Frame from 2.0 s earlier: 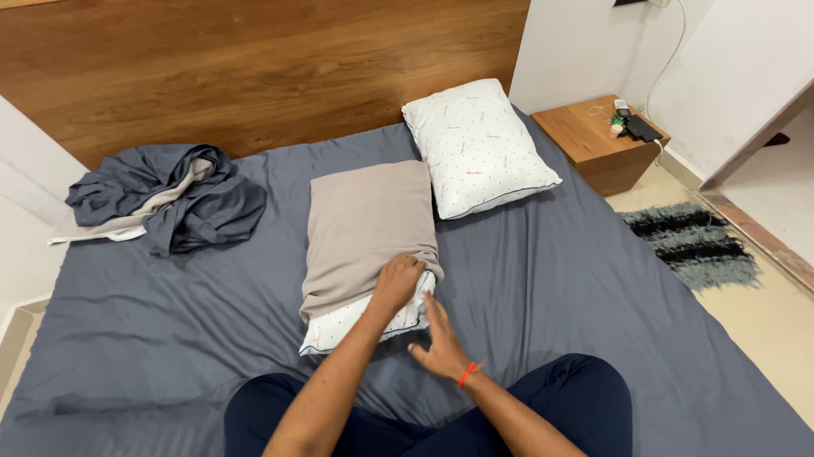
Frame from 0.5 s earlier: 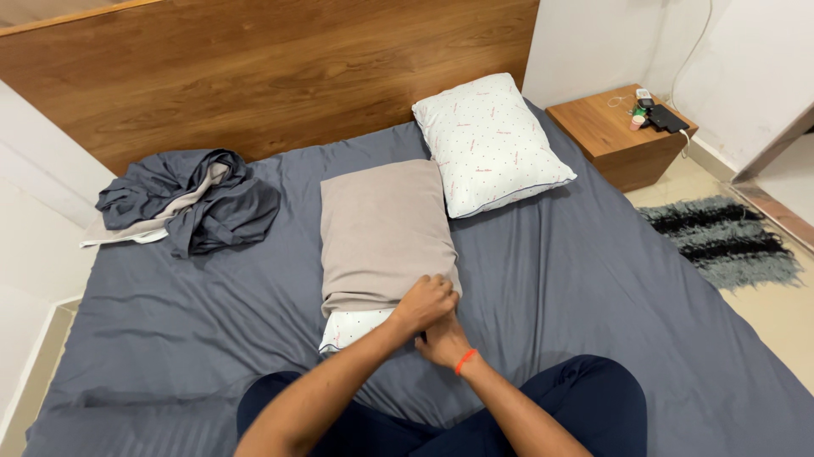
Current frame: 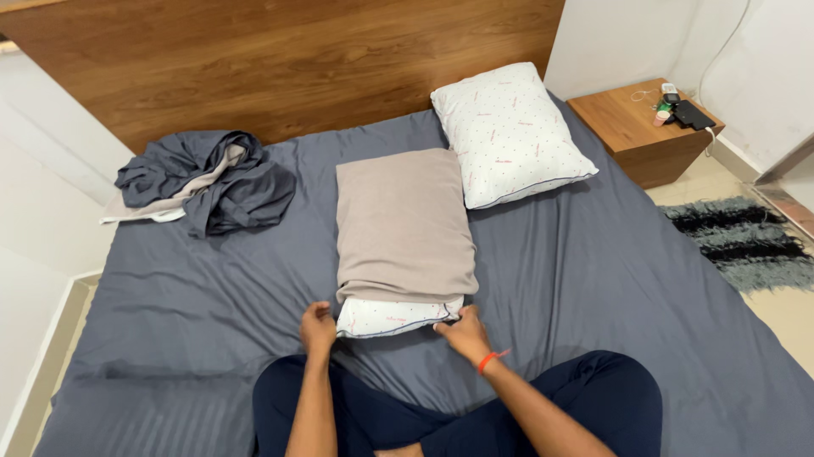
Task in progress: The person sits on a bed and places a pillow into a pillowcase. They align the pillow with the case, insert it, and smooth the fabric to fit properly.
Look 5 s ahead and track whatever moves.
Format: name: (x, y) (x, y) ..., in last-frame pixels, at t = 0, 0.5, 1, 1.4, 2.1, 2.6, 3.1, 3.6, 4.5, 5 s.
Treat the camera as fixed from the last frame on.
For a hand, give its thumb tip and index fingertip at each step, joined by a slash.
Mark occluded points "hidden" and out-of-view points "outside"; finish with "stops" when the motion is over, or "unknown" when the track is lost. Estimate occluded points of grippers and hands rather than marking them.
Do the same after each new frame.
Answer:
beige pillowcase: (404, 226) (410, 216) (400, 210) (398, 210) (394, 226) (412, 250) (410, 247) (412, 245) (411, 244) (412, 257)
white patterned pillow: (397, 314) (425, 289) (412, 276) (400, 270) (398, 301) hidden hidden hidden hidden hidden
left hand: (327, 310)/(326, 301) (376, 292)/(379, 276) (379, 284)/(375, 268) (368, 283)/(355, 281) (329, 294)/(324, 285) (359, 355)/(355, 327) (411, 327)/(415, 315) (410, 352)/(406, 350) (412, 358)/(407, 360) (362, 303)/(331, 302)
right hand: (439, 327)/(463, 313) (444, 288)/(415, 293) (418, 281)/(400, 295) (404, 270)/(399, 265) (415, 311)/(446, 294) (477, 374)/(483, 343) (437, 340)/(443, 287) (470, 332)/(456, 324) (473, 336)/(463, 330) (486, 286)/(500, 282)

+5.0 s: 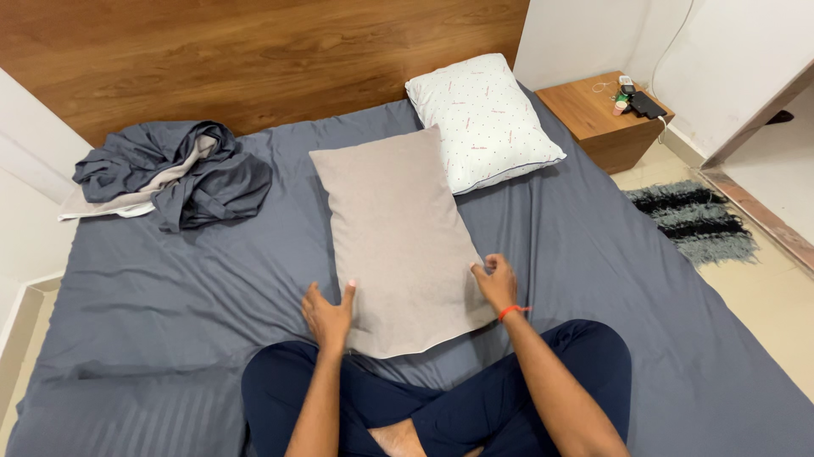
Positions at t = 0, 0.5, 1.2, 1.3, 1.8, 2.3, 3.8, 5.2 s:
beige pillowcase: (399, 241) (399, 247) (389, 209) (393, 207) (396, 209) (390, 213) stops
left hand: (352, 287)/(319, 289) (366, 289)/(357, 281) (336, 292)/(320, 287) (327, 294)/(316, 293) (329, 308)/(330, 306) (322, 311)/(328, 309) (333, 305)/(327, 312) (330, 290)/(322, 300)
right hand: (472, 266)/(485, 262) (454, 266)/(455, 249) (464, 280)/(465, 283) (471, 282)/(470, 285) (492, 266)/(496, 276) (373, 318)/(380, 314) (336, 313)/(341, 314) (398, 306)/(400, 305)

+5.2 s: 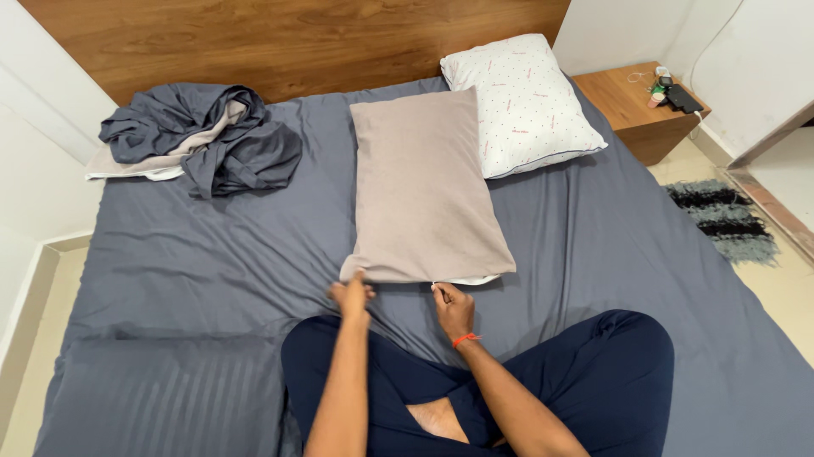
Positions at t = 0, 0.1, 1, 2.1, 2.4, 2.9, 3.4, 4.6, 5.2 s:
beige pillowcase: (424, 190) (426, 191) (422, 193) (329, 241) (337, 242) (385, 251) (464, 185) (451, 246) (446, 244)
left hand: (361, 268)/(351, 278) (396, 275)/(396, 285) (414, 278)/(416, 283) (259, 296)/(265, 290) (294, 280)/(247, 300) (348, 303)/(329, 270) (348, 204)/(319, 181) (440, 227)/(419, 199) (429, 232)/(405, 205)
right hand: (435, 287)/(437, 286) (434, 285)/(437, 284) (454, 281)/(457, 286) (501, 272)/(490, 275) (491, 270)/(480, 275) (519, 260)/(499, 252) (575, 230)/(583, 220) (471, 208)/(489, 170) (500, 213)/(518, 182)

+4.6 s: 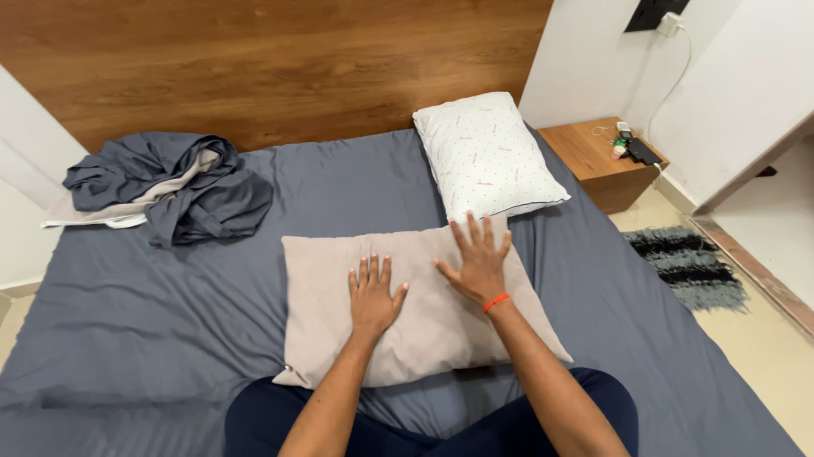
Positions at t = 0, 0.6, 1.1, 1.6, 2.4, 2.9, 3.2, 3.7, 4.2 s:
beige pillowcase: (417, 305) (413, 302) (419, 306) (423, 282) (426, 320) (435, 282) (436, 289) (435, 307) (433, 307)
left hand: (406, 285)/(386, 256) (395, 289)/(372, 262) (288, 294)/(263, 291) (316, 296)/(310, 289) (323, 324)/(312, 301) (327, 296)/(310, 286) (310, 290)/(312, 297) (373, 276)/(355, 250) (416, 295)/(390, 264)
right hand: (436, 266)/(453, 228) (467, 269)/(484, 238) (527, 281)/(528, 296) (538, 273)/(537, 264) (523, 281)/(524, 292) (527, 279)/(544, 270) (546, 278)/(545, 275) (498, 275)/(521, 240) (463, 299)/(479, 267)

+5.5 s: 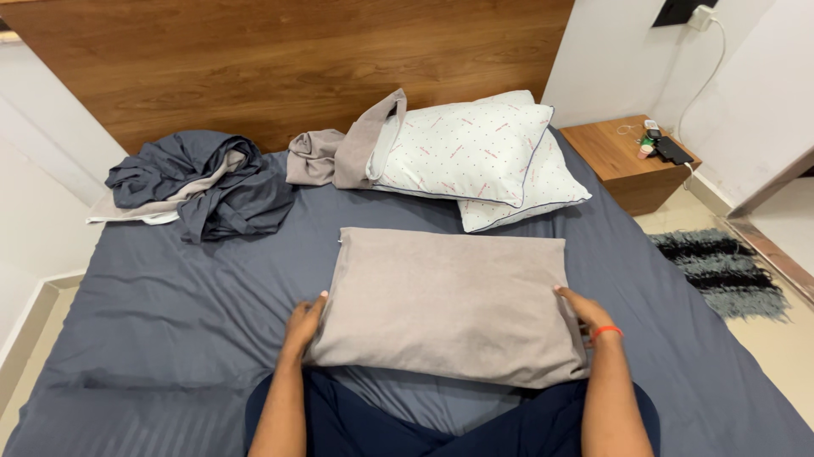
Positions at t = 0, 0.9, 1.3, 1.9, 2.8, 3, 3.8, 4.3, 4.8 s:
beige pillowcase: (448, 305) (449, 297) (450, 297) (461, 347) (430, 339) (428, 334) (442, 370) stops
dark gray pillowcase with logo: (238, 204) (238, 204) (238, 204) (238, 204) (238, 204) (238, 204) (238, 204) (204, 186) (315, 223)
left hand: (328, 294)/(307, 302) (346, 300)/(337, 298) (347, 300)/(331, 304) outside/(418, 427) (367, 294)/(334, 293) (376, 294)/(343, 292) (284, 270)/(295, 272) (293, 265)/(297, 267) (331, 279)/(251, 281)
right hand: (555, 289)/(575, 308) (546, 280)/(545, 282) (535, 284)/(543, 278) (497, 219)/(506, 176) (471, 296)/(476, 288) (460, 301)/(478, 290) (257, 247)/(253, 232) (227, 162)/(222, 156) (324, 152)/(275, 131)

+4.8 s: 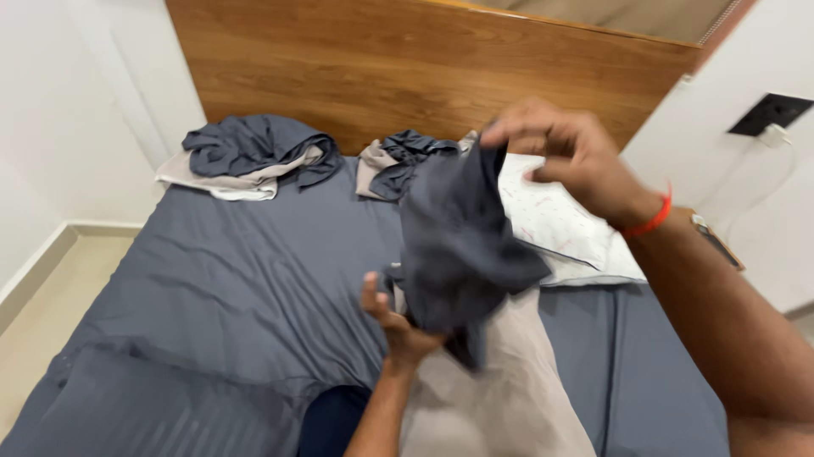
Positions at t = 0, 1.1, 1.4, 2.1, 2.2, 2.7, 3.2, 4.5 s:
beige pillowcase: (490, 387) (490, 387) (490, 387) (490, 387) (490, 387) (473, 381) (481, 428) (450, 327)
dark gray pillowcase with logo: (464, 248) (520, 232) (516, 396) (447, 189) (443, 187) (445, 213) (445, 213) (443, 189)
right hand: (531, 183)/(491, 150) outside outside (578, 240)/(563, 242) (557, 265)/(540, 265) (523, 314)/(531, 314) (534, 366)/(535, 358) (471, 261)/(476, 252)

